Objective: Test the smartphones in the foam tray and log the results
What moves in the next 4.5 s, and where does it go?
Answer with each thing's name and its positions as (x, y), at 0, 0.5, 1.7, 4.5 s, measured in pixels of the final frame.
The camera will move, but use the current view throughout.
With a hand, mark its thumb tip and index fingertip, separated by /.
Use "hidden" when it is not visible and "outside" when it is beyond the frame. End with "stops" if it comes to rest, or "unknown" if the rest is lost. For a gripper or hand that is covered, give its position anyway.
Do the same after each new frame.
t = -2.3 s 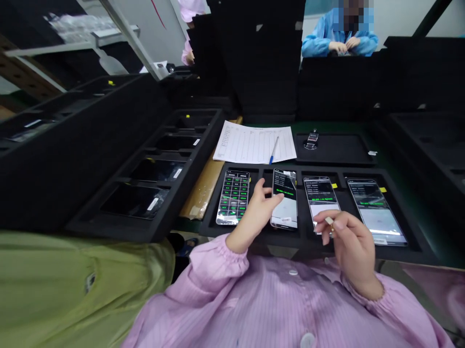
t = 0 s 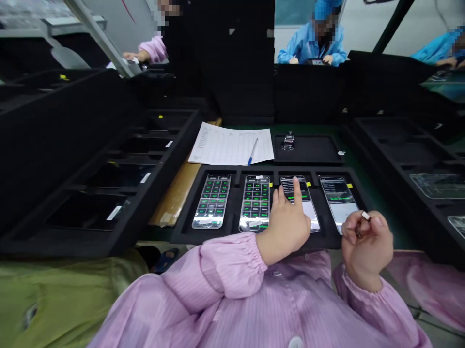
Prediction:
smartphone with white label and yellow tag: (300, 202) (309, 190) (299, 205) (299, 205)
small metal test plug: (365, 217) hidden (416, 223) hidden
left hand: (307, 216)/(295, 181) (313, 196)/(308, 181) (353, 228)/(341, 188) (202, 209)/(210, 203)
right hand: (372, 219)/(365, 233) (340, 237)/(336, 239) (418, 224)/(413, 235) (369, 221)/(353, 215)

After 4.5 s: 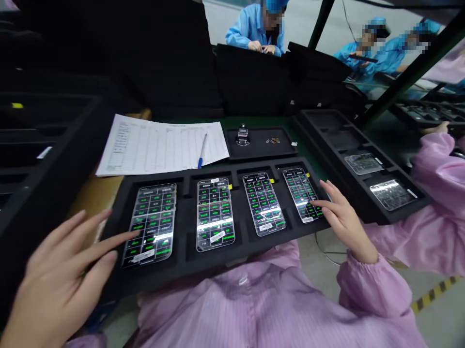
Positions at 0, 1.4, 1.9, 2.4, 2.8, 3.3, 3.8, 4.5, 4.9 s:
left hand: (131, 246)/(142, 234) (105, 239)/(92, 213) (110, 232)/(91, 210) (178, 209)/(120, 182) (173, 213)/(124, 186) (174, 209)/(127, 185) (198, 202)/(151, 172) (230, 197)/(203, 166) (229, 198)/(204, 166)

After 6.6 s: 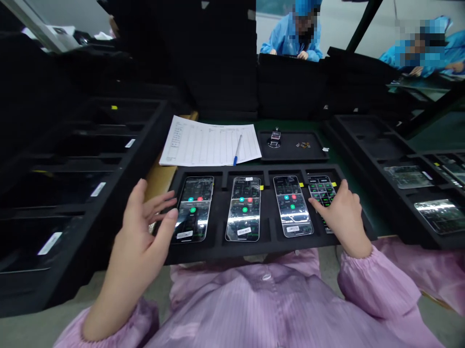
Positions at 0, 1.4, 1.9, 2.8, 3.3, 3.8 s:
left hand: (179, 212)/(146, 180) (172, 216)/(178, 199) (187, 225)/(197, 203) (192, 227)/(199, 204) (193, 224)/(202, 196) (237, 221)/(230, 187)
right hand: (313, 199)/(346, 181) (270, 213)/(263, 201) (268, 219)/(260, 209) (316, 216)/(302, 207) (348, 216)/(336, 205) (322, 219)/(315, 204)

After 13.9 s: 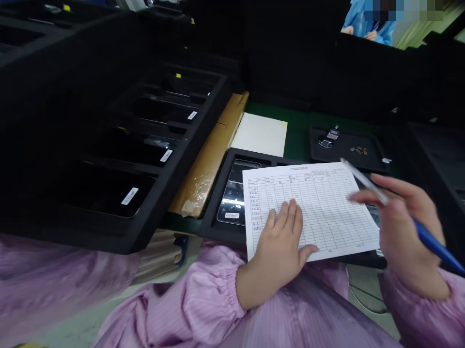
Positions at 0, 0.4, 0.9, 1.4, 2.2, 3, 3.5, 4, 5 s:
printed paper log sheet: (309, 212) (302, 213) (291, 198) (296, 197) stops
blue ballpoint pen: (403, 217) (310, 166) (295, 146) (328, 184) (335, 183) (330, 183) (330, 184) (336, 184) (329, 183)
left hand: (319, 247)/(300, 210) (320, 249)/(299, 210) (315, 231)/(291, 197) (324, 243)/(292, 198) (325, 241)/(295, 193) (325, 246)/(295, 191) stops
right hand: (388, 207)/(374, 180) (298, 177)/(298, 168) (284, 158)/(290, 153) (307, 163)/(303, 175) (295, 174)/(306, 191) (291, 177)/(304, 193) (291, 177)/(304, 192) (296, 174)/(307, 191) (291, 177)/(304, 192)

